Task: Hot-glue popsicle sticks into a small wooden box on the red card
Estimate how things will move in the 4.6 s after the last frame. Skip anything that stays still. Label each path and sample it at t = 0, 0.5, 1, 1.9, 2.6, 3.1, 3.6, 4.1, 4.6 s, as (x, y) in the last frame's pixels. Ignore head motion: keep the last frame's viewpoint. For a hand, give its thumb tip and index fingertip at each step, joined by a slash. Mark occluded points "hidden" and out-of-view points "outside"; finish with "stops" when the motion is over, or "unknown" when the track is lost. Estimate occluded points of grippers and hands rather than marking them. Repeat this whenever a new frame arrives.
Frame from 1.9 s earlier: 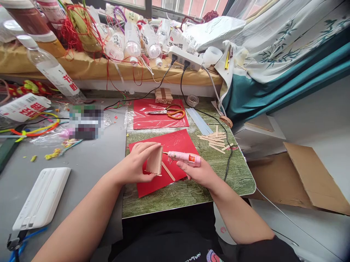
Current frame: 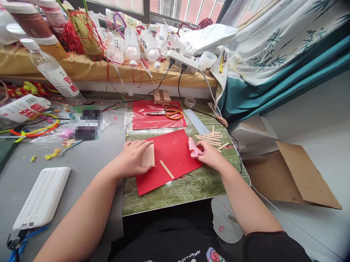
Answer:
single popsicle stick: (167, 170) (167, 168) (166, 167) (160, 154) (157, 157) stops
right hand: (196, 156)/(197, 148) (166, 173)/(169, 171) (171, 170)/(171, 172) (161, 156)/(158, 152) (161, 157)/(157, 153) (161, 162)/(156, 152) (160, 163)/(155, 150) (160, 164)/(155, 150) (159, 164)/(158, 152)

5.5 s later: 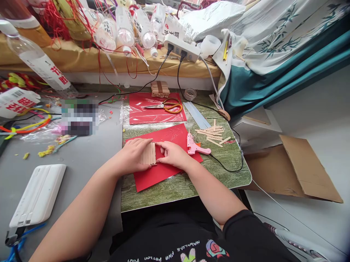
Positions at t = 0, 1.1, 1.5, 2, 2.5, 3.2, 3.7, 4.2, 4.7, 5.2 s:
left hand: (152, 164)/(154, 141) (152, 164)/(153, 140) (152, 164)/(154, 140) (152, 164)/(153, 140) (153, 164)/(154, 140) (152, 164)/(154, 140) (151, 163)/(155, 140) (151, 167)/(153, 139) (149, 165)/(152, 140) (145, 166)/(149, 139)
right hand: (157, 161)/(153, 145) (158, 161)/(154, 152) (158, 162)/(156, 154) (158, 160)/(154, 149) (158, 158)/(153, 146) (157, 160)/(154, 148) (158, 161)/(154, 144) (154, 171)/(153, 138) stops

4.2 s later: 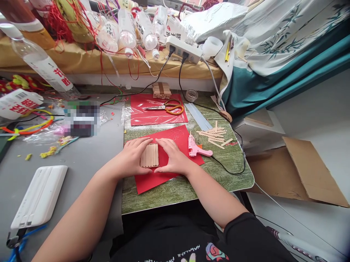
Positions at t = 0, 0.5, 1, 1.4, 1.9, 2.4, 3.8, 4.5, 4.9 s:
right hand: (155, 172)/(154, 139) (156, 170)/(154, 139) (156, 171)/(154, 141) (156, 164)/(156, 139) (155, 171)/(155, 142) (157, 156)/(157, 145) (158, 146)/(160, 148) (160, 145)/(160, 148) (162, 145)/(159, 147)

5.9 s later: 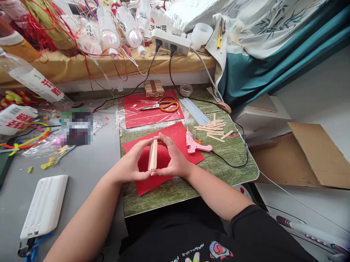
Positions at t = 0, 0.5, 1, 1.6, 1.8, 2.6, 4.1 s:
glued popsicle-stick panel: (153, 156) (150, 173) (146, 168) (146, 155) (148, 155) (150, 155) (147, 155)
left hand: (155, 172)/(154, 139) (140, 179)/(163, 163) (137, 169)/(160, 162) (148, 165)/(149, 139) (150, 165)/(151, 142) (155, 163)/(153, 143) (141, 148)/(142, 138)
right hand: (153, 176)/(161, 134) (159, 164)/(153, 152) (159, 158)/(157, 157) (168, 143)/(166, 138) (162, 152)/(159, 149) (160, 155)/(156, 150) (159, 150)/(158, 144)

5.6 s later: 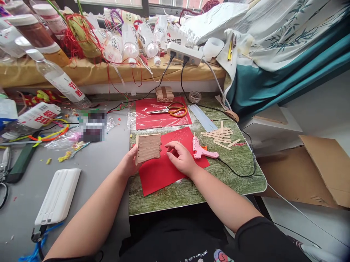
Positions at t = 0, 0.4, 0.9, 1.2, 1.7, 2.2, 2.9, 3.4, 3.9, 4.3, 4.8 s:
glued popsicle-stick panel: (148, 148) (156, 149) (161, 149) (161, 147) (160, 148) (157, 144) (159, 153) (159, 154) (158, 154) (157, 150) (156, 150)
left hand: (139, 144)/(155, 138) (145, 140)/(153, 140) (153, 146)/(151, 146) (152, 145)/(149, 142) (151, 145)/(149, 142) (151, 153)/(155, 151) (161, 163)/(158, 136) (159, 158)/(161, 141) (157, 167)/(157, 137) (156, 161)/(154, 136) (145, 144)/(146, 142)
right hand: (168, 152)/(165, 147) (169, 150)/(167, 144) (170, 148)/(169, 146) (170, 149)/(170, 146) (172, 145)/(169, 142) (174, 144)/(172, 139) (165, 156)/(162, 141) (161, 159)/(157, 144) (158, 168)/(158, 145) (163, 163)/(161, 142) (169, 154)/(166, 142)

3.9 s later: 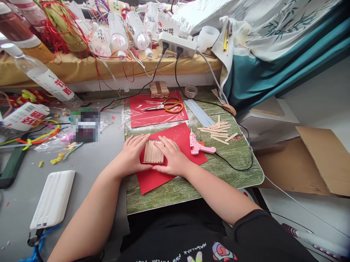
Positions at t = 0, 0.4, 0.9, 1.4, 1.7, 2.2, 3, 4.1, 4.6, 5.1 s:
left hand: (153, 165)/(152, 135) (152, 159)/(149, 133) (141, 143)/(141, 140) (142, 146)/(143, 144) (146, 149)/(144, 143) (148, 152)/(147, 142) (158, 158)/(160, 140) (163, 160)/(164, 142) (158, 159)/(164, 145) (157, 159)/(163, 146)
right hand: (155, 166)/(154, 143) (159, 161)/(157, 139) (166, 151)/(162, 139) (161, 156)/(159, 141) (163, 154)/(160, 141) (164, 153)/(161, 142) (166, 151)/(162, 143) (173, 179)/(168, 178) unknown

